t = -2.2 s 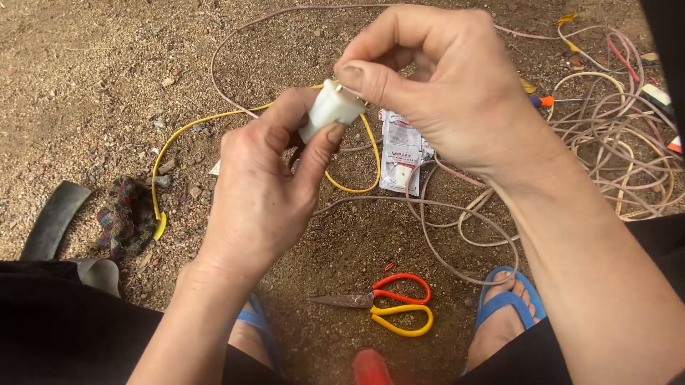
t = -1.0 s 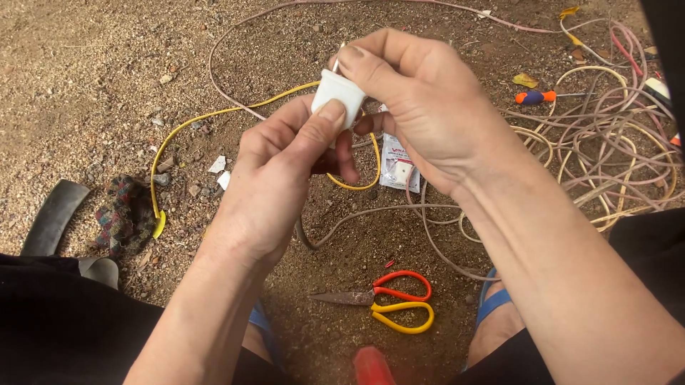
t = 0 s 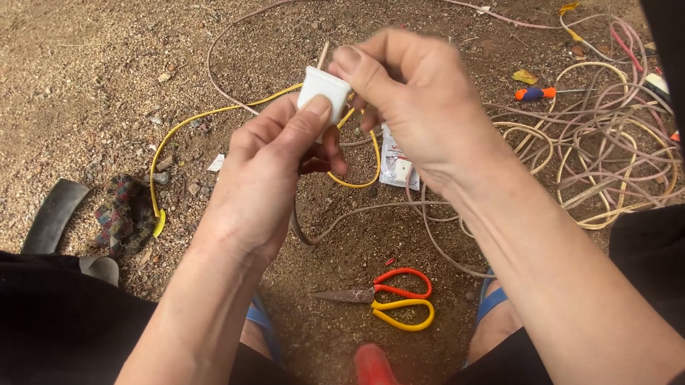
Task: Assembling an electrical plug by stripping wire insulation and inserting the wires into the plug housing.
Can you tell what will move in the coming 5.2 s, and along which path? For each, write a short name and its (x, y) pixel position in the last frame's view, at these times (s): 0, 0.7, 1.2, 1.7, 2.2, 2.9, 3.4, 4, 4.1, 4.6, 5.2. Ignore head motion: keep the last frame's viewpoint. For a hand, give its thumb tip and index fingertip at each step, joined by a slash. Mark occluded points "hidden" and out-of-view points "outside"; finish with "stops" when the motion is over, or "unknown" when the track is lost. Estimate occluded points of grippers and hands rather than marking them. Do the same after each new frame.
white two-pin plug body: (322, 93) (340, 108) (342, 109) (342, 120) (350, 56) (367, 65) (357, 82) (348, 85) (342, 78) (337, 79) (313, 94)
white plug cover half: hidden hidden hidden hidden (355, 58) (377, 69) (365, 85) (348, 87) (342, 81) (337, 81) (313, 96)
long pinkish-grey cable: (307, 243) (308, 247) (309, 240) (310, 251) (351, 204) (403, 201) (386, 199) (370, 197) (360, 193) (323, 198) (319, 215)
metal plug pin: hidden hidden hidden hidden (385, 30) (394, 34) (378, 41) (362, 48) (357, 39) (352, 44) (324, 50)
left hand: (319, 108)/(339, 121) (335, 122)/(353, 141) (336, 122)/(356, 145) (338, 131)/(358, 146) (362, 70)/(383, 83) (365, 104)/(366, 93) (349, 115)/(350, 106) (357, 122)/(352, 105) (356, 117)/(353, 94) (344, 115)/(335, 86) (312, 116)/(315, 98)
right hand: (342, 66)/(340, 77) (346, 69)/(335, 75) (338, 51)/(342, 79) (346, 82)/(334, 94) (367, 42)/(321, 51) (401, 50)/(344, 34) (384, 74)/(336, 53) (352, 91)/(327, 88) (345, 85)/(321, 77) (339, 93)/(319, 67) (328, 98)/(305, 64)

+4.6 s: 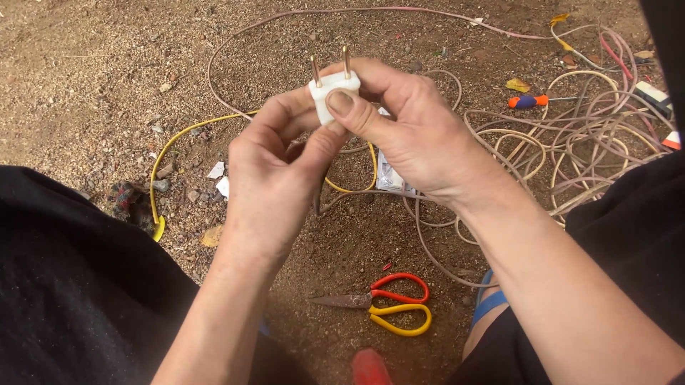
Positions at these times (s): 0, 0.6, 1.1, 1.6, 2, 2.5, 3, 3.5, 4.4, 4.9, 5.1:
white two-pin plug body: (333, 95) (308, 110) (255, 104) (229, 104) (286, 132) (309, 150) (329, 163) (329, 170) (318, 171) (276, 179) (267, 185)
white plug cover half: (333, 97) (308, 112) (252, 106) (226, 106) (286, 134) (309, 151) (329, 164) (329, 171) (318, 172) (277, 180) (268, 186)
long pinkish-grey cable: (319, 213) (316, 230) (335, 267) (327, 262) (318, 259) (316, 265) (326, 272) (334, 280) (334, 281) (343, 277) (340, 283)
metal plug pin: (347, 61) (320, 67) (307, 78) (295, 89) (287, 96) (311, 118) (329, 135) (326, 147) (313, 146) (264, 156) (254, 162)
left hand: (340, 131)/(331, 101) (307, 131)/(312, 113) (240, 110)/(268, 97) (215, 113)/(244, 97) (285, 140)/(286, 136) (309, 160)/(306, 155) (337, 166)/(326, 166) (332, 169)/(325, 173) (315, 166)/(313, 170) (272, 177)/(271, 180) (263, 183)/(263, 188)
right hand: (334, 110)/(314, 84) (324, 114)/(301, 80) (322, 108)/(279, 102) (269, 162)/(277, 125) (304, 138)/(302, 134) (329, 150)/(323, 151) (339, 157)/(332, 163) (339, 168)/(333, 172) (321, 160)/(319, 169) (280, 168)/(282, 173) (271, 174)/(271, 181)

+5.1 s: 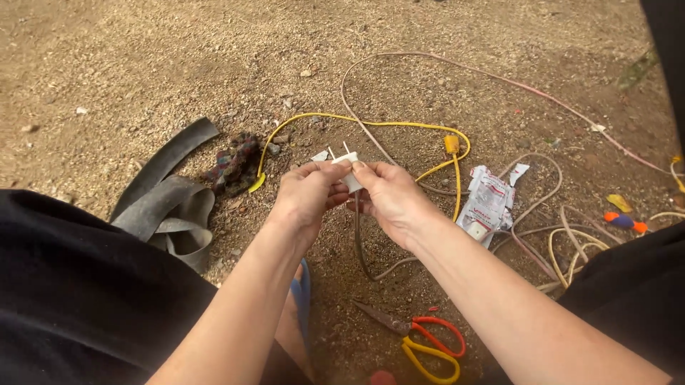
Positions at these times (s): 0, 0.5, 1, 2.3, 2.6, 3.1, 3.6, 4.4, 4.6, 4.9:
white two-pin plug body: (348, 170) (263, 168) (289, 176) (224, 194) (196, 168) outside (113, 111) (188, 179) (185, 197) (173, 212)
white plug cover half: (348, 171) (263, 169) (289, 177) (224, 195) (196, 168) outside (113, 111) (188, 179) (185, 197) (173, 212)
long pinkish-grey cable: (372, 278) (329, 278) (333, 280) (313, 276) (281, 249) (264, 219) (291, 210) (289, 269) (286, 270) (280, 275)
metal plug pin: (346, 148) (255, 145) (283, 154) (213, 174) (177, 148) outside (78, 89) (172, 158) (169, 174) (155, 191)
left hand: (346, 167)/(343, 171) (262, 162)/(259, 169) (286, 167)/(285, 175) (220, 189)/(225, 191) (183, 162)/(194, 168) outside (88, 112)/(111, 111) (176, 175)/(182, 178) (177, 189)/(183, 190) (161, 204)/(169, 206)
right hand: (356, 163)/(351, 168) (269, 159)/(272, 166) (292, 166)/(295, 175) (217, 189)/(232, 193) (251, 281)/(277, 236) (445, 252)/(453, 258) (509, 169)/(515, 172) (198, 145)/(210, 167) (162, 172)/(185, 182) (159, 197)/(159, 198)

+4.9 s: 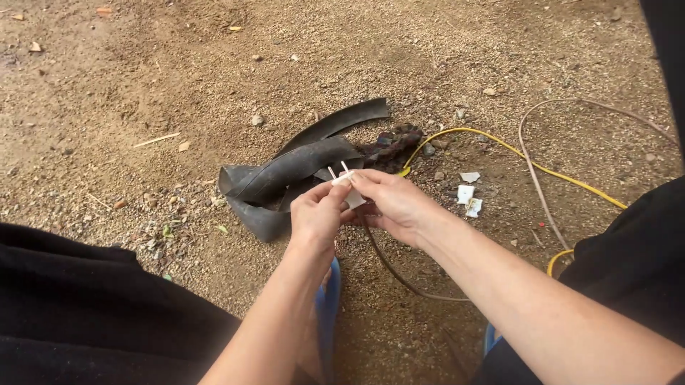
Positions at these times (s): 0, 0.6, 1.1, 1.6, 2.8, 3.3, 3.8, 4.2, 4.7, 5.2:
white two-pin plug body: (349, 189) (347, 205) (347, 192) (346, 189) (349, 185) (347, 157) (356, 175) (358, 179) (353, 178) (351, 185)
white plug cover half: (349, 189) (348, 205) (347, 193) (345, 189) (348, 185) (346, 157) (358, 172) stops
long pinkish-grey cable: (412, 289) (399, 306) (397, 292) (396, 288) (397, 285) (400, 273) (419, 282) (417, 284) (417, 285) (413, 280)
metal plug pin: (345, 167) (346, 187) (346, 169) (346, 167) (350, 164) (349, 130) (350, 160) (349, 166) (346, 166) (346, 173)
left hand: (346, 180)/(343, 181) (346, 198)/(343, 201) (346, 186)/(342, 181) (343, 189)/(338, 184) (350, 179)/(343, 180) (351, 160)/(348, 143) (344, 169)/(358, 175) (347, 175)/(358, 182) (349, 177)/(356, 183) (349, 184)/(355, 188)
right hand: (352, 175)/(343, 173) (353, 204)/(356, 205) (346, 194)/(350, 186) (347, 192)/(349, 185) (350, 178)/(351, 177) (352, 151)/(347, 145) (362, 174)/(364, 170) (358, 189)/(366, 178) stops

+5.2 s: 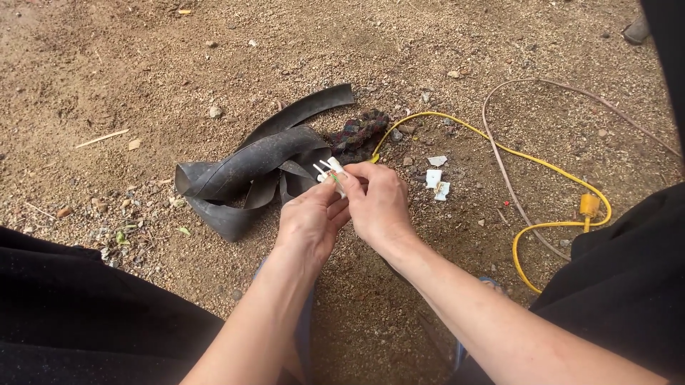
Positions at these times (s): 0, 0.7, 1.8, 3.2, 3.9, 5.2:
white plug cover half: (336, 167) (342, 161) (391, 238) stops
metal plug pin: (324, 164) (328, 157) (349, 158) (365, 158) stops
left hand: (328, 175)/(335, 179) (332, 177)/(329, 180) (344, 171)/(344, 170) (357, 175)/(341, 179) (356, 174)/(342, 174) (351, 173)/(339, 177)
right hand: (341, 177)/(344, 173) (351, 170)/(345, 171) (362, 148)/(353, 166) (356, 174)/(358, 166) (355, 166)/(359, 158) (351, 165)/(352, 171)

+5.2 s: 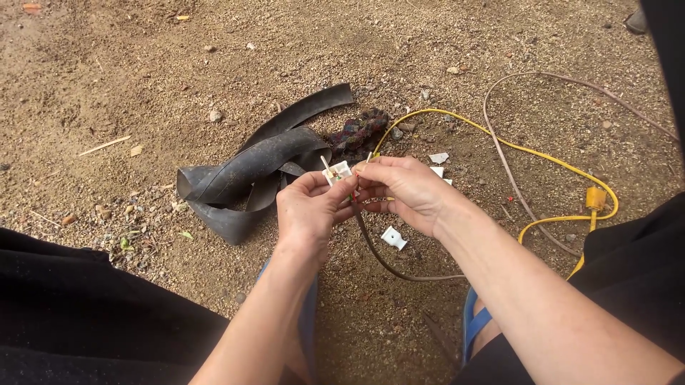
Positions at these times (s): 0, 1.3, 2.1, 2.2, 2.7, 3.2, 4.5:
white two-pin plug body: (338, 174) (340, 176) (350, 181) (345, 179) stops
long pinkish-grey cable: (398, 274) (397, 278) (400, 283) stops
metal plug pin: (368, 158) (371, 163) (366, 183) (364, 179) (365, 186) (367, 188) (365, 179)
left hand: (354, 175)/(342, 179) (356, 178)/(343, 182) (367, 184)/(351, 185) (362, 181)/(348, 184) (363, 185)/(348, 188) (367, 186)/(351, 191) (366, 183)/(353, 186)
right hand: (353, 167)/(355, 172) (360, 174)/(359, 174) (362, 179)/(367, 183) (362, 172)/(363, 177) (362, 181)/(361, 186) (370, 184)/(363, 188) (368, 175)/(369, 182)

